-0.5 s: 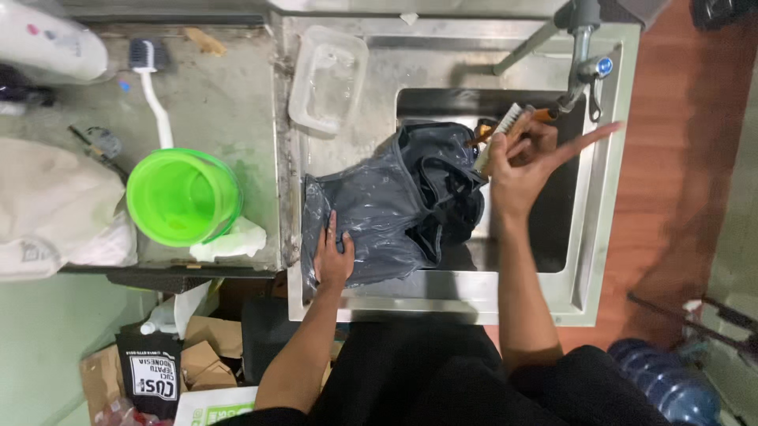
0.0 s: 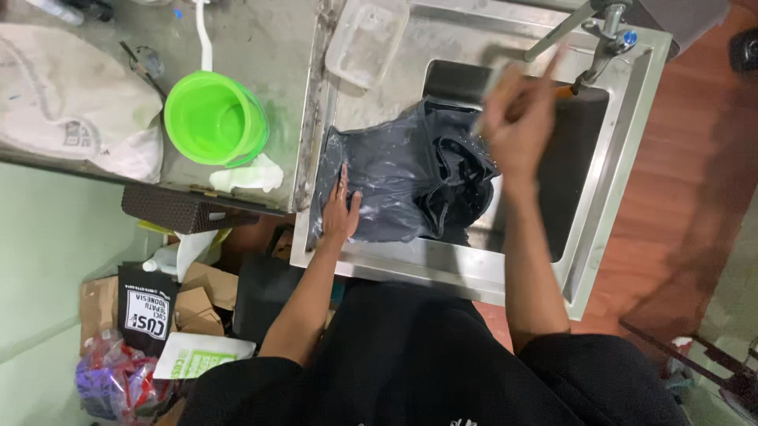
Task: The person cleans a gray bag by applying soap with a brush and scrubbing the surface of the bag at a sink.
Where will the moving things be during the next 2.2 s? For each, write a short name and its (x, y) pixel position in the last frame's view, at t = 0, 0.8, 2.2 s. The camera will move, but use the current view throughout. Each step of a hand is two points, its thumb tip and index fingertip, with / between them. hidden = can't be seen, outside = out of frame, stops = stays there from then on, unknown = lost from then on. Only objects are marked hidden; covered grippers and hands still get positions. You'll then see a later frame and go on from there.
small scrub brush with white bristles: (500, 95) (365, 139) (467, 156)
left hand: (356, 193)/(346, 165) (348, 216)/(332, 193) (358, 233)/(341, 208)
right hand: (483, 96)/(538, 68) (356, 150)/(355, 131) (449, 160)/(469, 155)

